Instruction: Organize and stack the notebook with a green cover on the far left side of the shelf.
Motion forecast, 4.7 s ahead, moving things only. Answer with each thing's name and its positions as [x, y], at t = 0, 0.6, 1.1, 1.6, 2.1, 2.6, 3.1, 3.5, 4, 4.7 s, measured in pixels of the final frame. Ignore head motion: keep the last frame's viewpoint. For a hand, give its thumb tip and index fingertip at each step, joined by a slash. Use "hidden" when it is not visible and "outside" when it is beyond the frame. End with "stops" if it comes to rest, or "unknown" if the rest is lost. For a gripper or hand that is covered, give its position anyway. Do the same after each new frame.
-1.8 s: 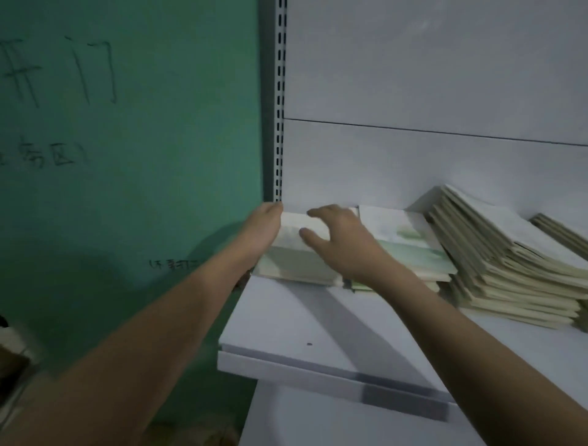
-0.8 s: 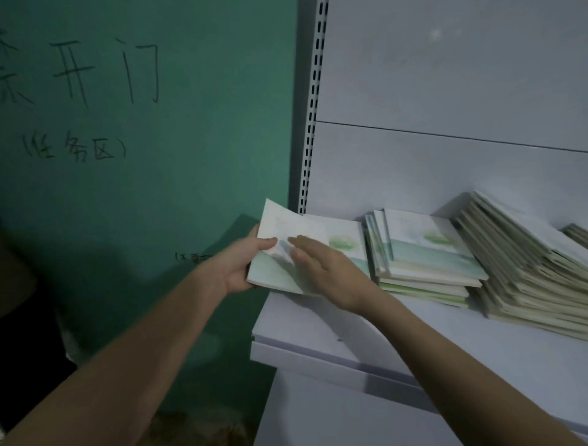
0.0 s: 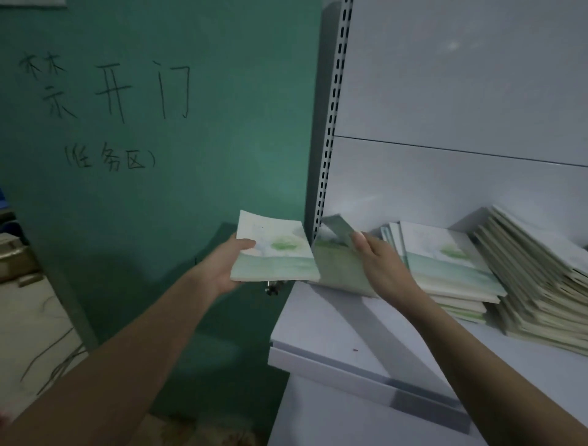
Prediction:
green watercolor notebook: [343, 235] [273, 232] [259, 231] [282, 222] [373, 197] hidden hidden hidden hidden hidden
cream notebook with landscape cover: hidden [352, 243] [346, 253] [316, 241] [412, 219] [437, 244] [437, 249] [433, 246] stops
cream notebook with landscape cover: hidden hidden hidden [363, 261] [363, 261] [363, 261] [363, 261] [363, 261] [342, 259] [278, 250]
left hand: [254, 244]/[259, 235] [262, 235]/[259, 220] [250, 232]/[245, 220] [308, 231]/[306, 230] [398, 216]/[389, 212] [451, 264]/[416, 230] [437, 285]/[421, 230] [374, 232]/[368, 216] [263, 257]/[272, 261] [263, 240]/[271, 236]
right hand: [354, 230]/[342, 236] [325, 249]/[329, 239] [329, 257]/[333, 255] [295, 259]/[306, 231] [437, 226]/[450, 213] [462, 253]/[476, 249] [469, 253]/[474, 244] [457, 261]/[449, 246] [303, 276]/[325, 251] [299, 249]/[316, 232]

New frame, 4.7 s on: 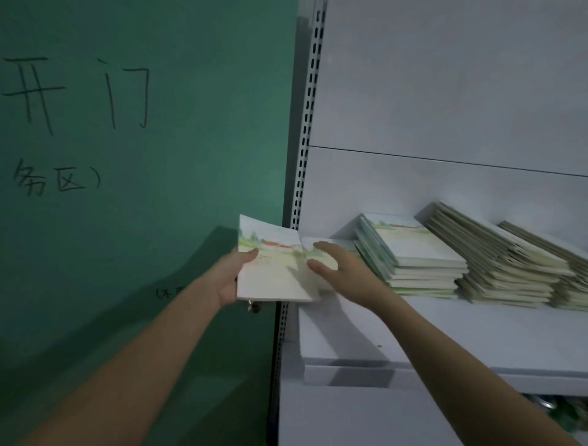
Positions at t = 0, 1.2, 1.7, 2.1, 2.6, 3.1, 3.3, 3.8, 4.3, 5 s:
cream notebook with landscape cover: [326, 259] [245, 269] [248, 291] hidden hidden hidden hidden hidden hidden hidden
cream notebook with landscape cover: hidden [330, 264] [303, 258] [219, 296] [266, 233] [407, 218] [420, 231] [430, 231] stops
left hand: [258, 257]/[262, 251] [239, 270]/[234, 260] [238, 283]/[239, 281] [211, 288]/[220, 290] [246, 220]/[252, 221] [393, 223]/[384, 212] [401, 232]/[388, 222] [424, 254]/[392, 226] [418, 252]/[383, 230] [414, 269]/[401, 247]
right hand: [307, 260]/[314, 240] [303, 286]/[317, 254] [303, 239]/[300, 258] [199, 306]/[208, 293] [284, 242]/[294, 233] [436, 225]/[437, 221] [446, 233]/[439, 231] [448, 254]/[461, 229] [450, 258]/[452, 239] [459, 263]/[446, 254]

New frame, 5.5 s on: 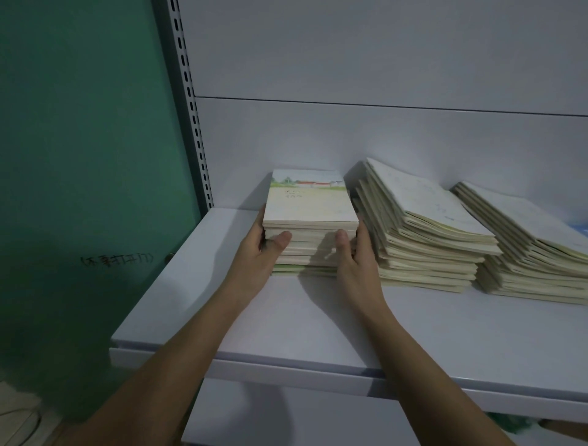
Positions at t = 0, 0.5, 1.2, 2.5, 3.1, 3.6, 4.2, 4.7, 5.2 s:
left hand: [284, 234]/[281, 211] [278, 220]/[273, 197] [281, 234]/[274, 205] [282, 246]/[274, 214] [272, 244]/[274, 211] [275, 253]/[278, 221] [281, 250]/[262, 219] [272, 249]/[272, 224] [283, 265]/[281, 232]
right hand: [343, 230]/[350, 209] [345, 222]/[341, 212] [341, 235]/[340, 220] [348, 251]/[341, 226] [347, 247]/[339, 226] [347, 248]/[338, 224] [342, 254]/[339, 244] [344, 250]/[334, 231] [341, 262]/[337, 227]

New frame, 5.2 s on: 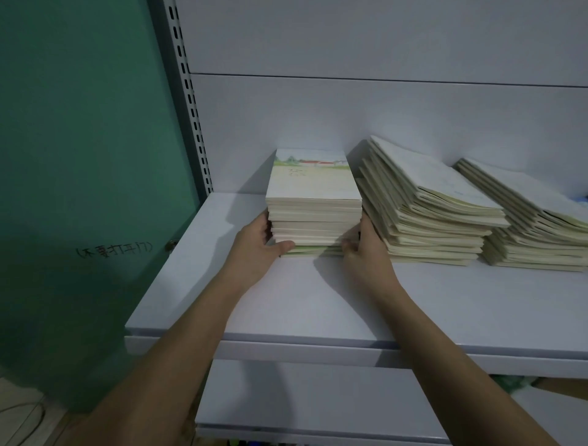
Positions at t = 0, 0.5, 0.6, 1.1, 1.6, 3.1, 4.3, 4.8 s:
left hand: [293, 246]/[289, 213] [305, 259]/[292, 220] [297, 256]/[290, 223] [287, 256]/[283, 219] [285, 254]/[262, 208] [451, 195]/[422, 158] [424, 191]/[412, 164] [421, 194]/[412, 166]
right hand: [350, 241]/[346, 206] [344, 243]/[352, 210] [344, 246]/[348, 214] [347, 253]/[351, 208] [351, 250]/[355, 234] [486, 213]/[498, 189] [484, 205]/[482, 182] [483, 205]/[485, 182]

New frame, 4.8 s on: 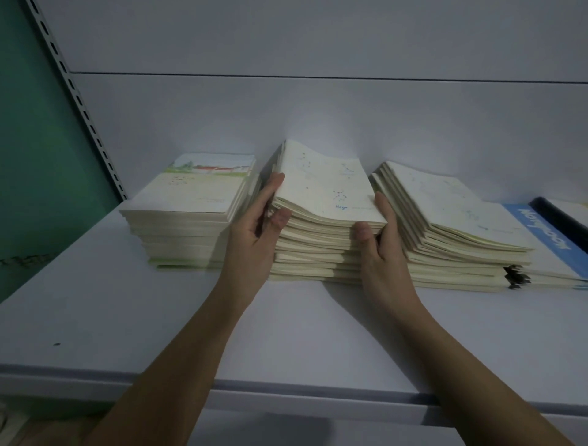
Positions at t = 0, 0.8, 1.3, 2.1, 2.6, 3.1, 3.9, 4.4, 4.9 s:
left hand: [288, 207]/[281, 174] [297, 225]/[271, 196] [301, 245]/[277, 198] [288, 247]/[270, 206] [283, 261]/[286, 217] [277, 249]/[280, 216] [287, 262]/[287, 225] [283, 260]/[279, 216] [271, 265]/[278, 237]
right hand: [362, 220]/[378, 191] [347, 236]/[355, 223] [340, 249]/[355, 220] [343, 248]/[353, 225] [356, 263]/[364, 269] [352, 261]/[357, 270] [351, 260]/[353, 261] [356, 266]/[357, 262] [359, 271]/[358, 265]

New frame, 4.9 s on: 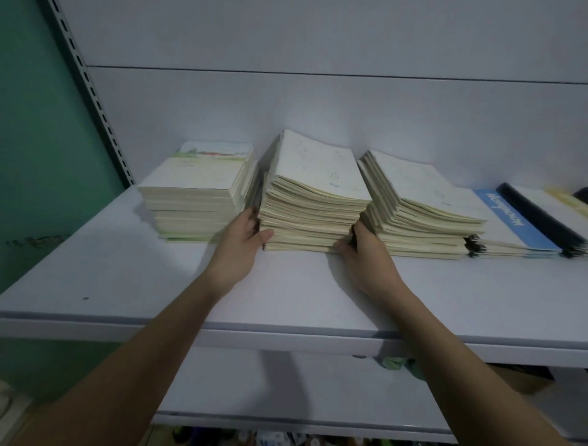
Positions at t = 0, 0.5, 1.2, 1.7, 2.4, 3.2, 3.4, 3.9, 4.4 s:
shorter stack of cream floral notebooks: [420, 206] [420, 206] [420, 206] [420, 206] [420, 206] [432, 199] [427, 202] [421, 201] [429, 202]
left hand: [267, 236]/[273, 211] [266, 232]/[271, 207] [276, 235]/[267, 207] [275, 242]/[270, 204] [382, 222]/[380, 210] [401, 250]/[419, 191] [391, 248]/[409, 191] [382, 253]/[401, 193] [396, 248]/[375, 227]
right hand: [342, 240]/[341, 234] [351, 232]/[352, 241] [360, 250]/[344, 233] [355, 250]/[349, 211] [463, 210]/[459, 188] [442, 244]/[431, 193] [439, 242]/[431, 202] [435, 256]/[428, 200] [466, 225]/[466, 192]

